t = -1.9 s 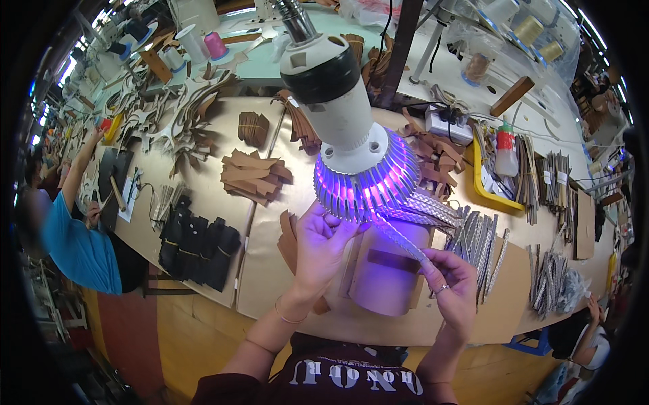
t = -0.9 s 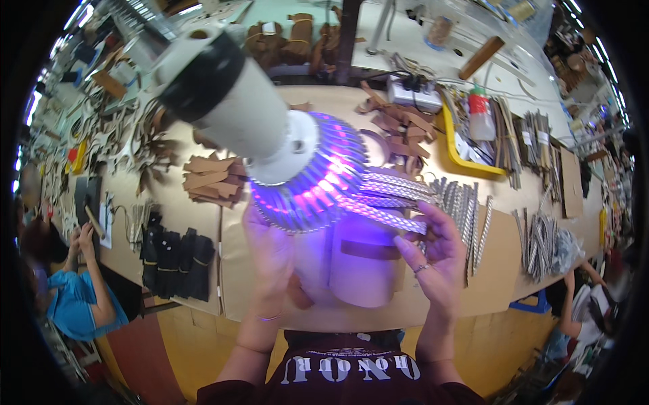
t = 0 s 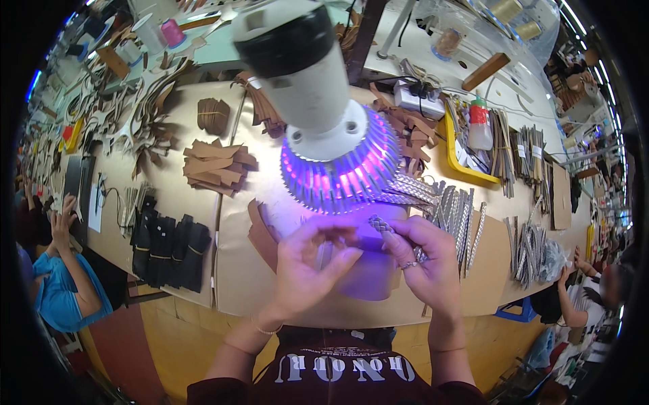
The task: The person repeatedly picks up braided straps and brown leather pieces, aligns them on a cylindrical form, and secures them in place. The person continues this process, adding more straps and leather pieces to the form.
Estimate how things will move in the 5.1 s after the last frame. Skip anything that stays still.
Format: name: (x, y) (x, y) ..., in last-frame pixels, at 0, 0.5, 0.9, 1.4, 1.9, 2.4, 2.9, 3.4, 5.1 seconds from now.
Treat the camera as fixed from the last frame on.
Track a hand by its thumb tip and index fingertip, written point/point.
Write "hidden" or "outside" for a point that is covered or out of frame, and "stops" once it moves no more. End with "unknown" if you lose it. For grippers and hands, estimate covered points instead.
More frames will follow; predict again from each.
silver braided strap: (390, 231) (384, 228) (388, 226) (384, 242) (383, 240) (380, 242) (390, 246) (391, 245) (377, 247)
left hand: (360, 256)/(355, 225) (349, 235)/(348, 225) (348, 228)/(348, 216) (356, 266)/(355, 250) (363, 270)/(361, 250) (363, 270)/(361, 251) (363, 270)/(363, 244) (352, 267)/(358, 247) (322, 269)/(331, 248)
right hand: (384, 239)/(382, 225) (399, 238)/(389, 218) (395, 233)/(393, 223) (383, 238)/(396, 224) (381, 237)/(398, 225) (379, 238)/(394, 227) (381, 238)/(394, 231) (393, 244)/(411, 248) (389, 237)/(382, 254)

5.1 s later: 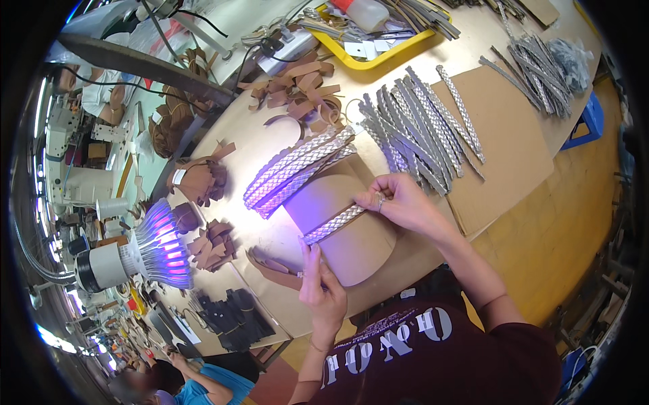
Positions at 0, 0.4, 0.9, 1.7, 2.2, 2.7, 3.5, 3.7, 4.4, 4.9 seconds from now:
silver braided strap: (343, 218) (340, 219) (342, 210) (312, 187) stops
brown leather strip: hidden hidden hidden hidden hidden (279, 276) (381, 249) (372, 270) (338, 229) (336, 223)
small stack of brown leather strips: hidden hidden hidden hidden (301, 243) (288, 263) stops
left hand: (322, 263)/(314, 244) (319, 264)/(311, 244) (325, 256)/(318, 235) (335, 233)/(302, 208) (264, 243)/(259, 244) (286, 280)/(278, 273) (260, 285)/(237, 285) (289, 293)/(261, 284) (300, 248)/(304, 244) (280, 255)/(258, 245)
right hand: (350, 197)/(369, 209) (353, 194)/(367, 199) (363, 179)/(360, 166) (397, 153)/(404, 130) (394, 191)/(396, 187) (281, 285)/(278, 273) (425, 268)/(422, 257) (391, 271)/(386, 261) (376, 208)/(371, 185) (450, 131)/(454, 127)

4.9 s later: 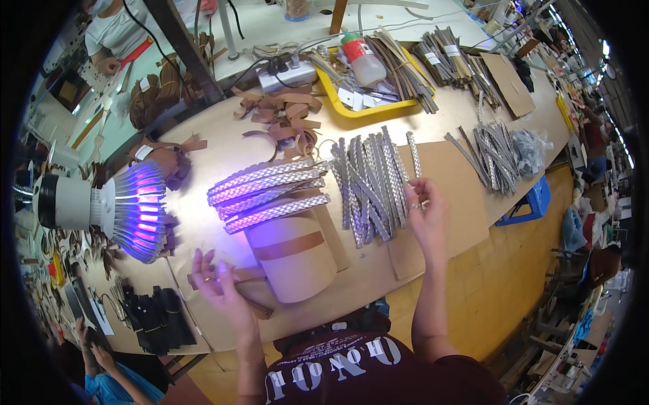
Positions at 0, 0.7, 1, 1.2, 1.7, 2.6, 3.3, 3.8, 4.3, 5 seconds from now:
silver braided strap: hidden (390, 161) (412, 164) (399, 167) (332, 179) (263, 225) (278, 240) (300, 248) (300, 242) (300, 242)
right hand: (404, 189)/(408, 187) (385, 169)/(386, 167) (410, 164)/(408, 161) (397, 164)/(396, 164) (341, 202)/(339, 189) (299, 235)/(301, 190) (276, 231)/(264, 232) (280, 245)/(277, 227) (282, 239)/(289, 226) (281, 241)/(289, 224)

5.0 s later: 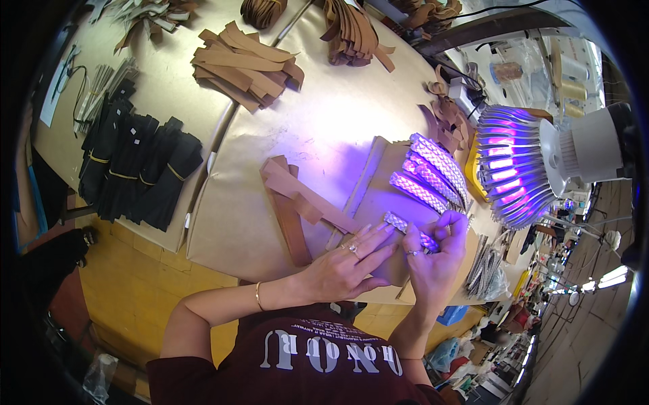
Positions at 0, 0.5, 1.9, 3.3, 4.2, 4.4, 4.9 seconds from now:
silver braided strap: (423, 239) (421, 241) (388, 226) (402, 223) (424, 192) stops
left hand: (384, 284)/(393, 243) (388, 277)/(393, 227) (381, 281)/(376, 223) (384, 272)/(394, 225) (417, 270)/(426, 205) (424, 264)/(430, 200) (301, 200)/(292, 182)
right hand: (410, 224)/(430, 221) (409, 228)/(429, 223) (410, 230)/(396, 236) (432, 239)/(433, 235) (459, 212)/(463, 211) (456, 214)/(460, 216) (372, 256)/(386, 240)

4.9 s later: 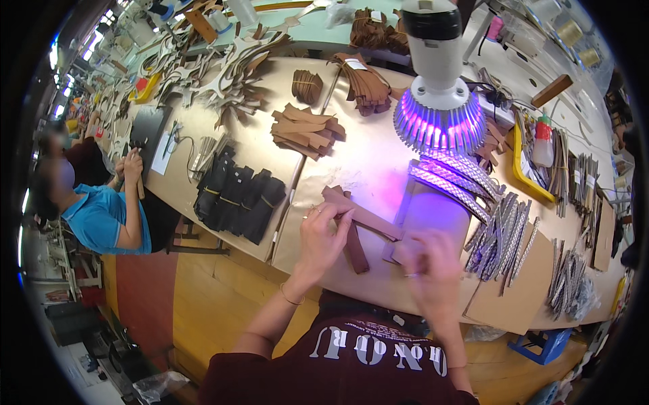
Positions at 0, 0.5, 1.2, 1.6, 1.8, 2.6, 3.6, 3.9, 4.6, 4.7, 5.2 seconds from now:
silver braided strap: hidden hidden hidden hidden hidden hidden (516, 257) (480, 218) (451, 190) (449, 190) (453, 203)
brown leather strip: (370, 220) (367, 231) (528, 248) (447, 260) (435, 270) (435, 234) stops
small stack of brown leather strips: (363, 216) (357, 216) (383, 211) (392, 196) stops
left hand: (356, 217)/(347, 204) (346, 209)/(357, 195) (363, 211)/(382, 197) (382, 229)/(395, 205) (431, 245)/(438, 228) (403, 214)/(396, 197) (423, 241)/(432, 222) (447, 217)/(452, 180) (380, 161)/(386, 145) (378, 164)/(387, 150) (402, 190)/(413, 191)
right hand: (407, 250)/(417, 235) (366, 227)/(368, 213) (522, 254)/(510, 244) (450, 273)/(443, 279) (444, 282)/(442, 283) (467, 244)/(468, 252) (514, 256)/(509, 255) (489, 243)/(496, 237) (469, 220)/(498, 192) (465, 225)/(485, 201) (462, 207)/(470, 196)

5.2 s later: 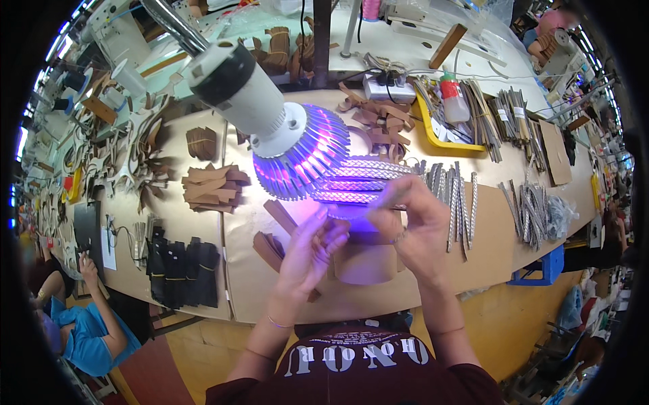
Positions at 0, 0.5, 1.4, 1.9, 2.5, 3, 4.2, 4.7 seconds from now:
silver braided strap: (365, 210) (334, 231) (384, 240) (381, 238) (382, 237) (386, 238) (374, 237) (383, 240)
left hand: (314, 214)/(328, 208) (288, 261)/(301, 262) (367, 274)/(354, 249) (368, 272)/(354, 245) (373, 275)/(351, 240) (366, 273)/(350, 241) (377, 299)/(367, 243) (379, 293)/(368, 243)
right hand: (368, 216)/(374, 201) (332, 208)/(338, 216) (371, 239)/(383, 224) (373, 234)/(388, 220) (368, 232)/(383, 220) (392, 235)/(409, 233) (382, 234)/(389, 242) (405, 236)/(403, 242)

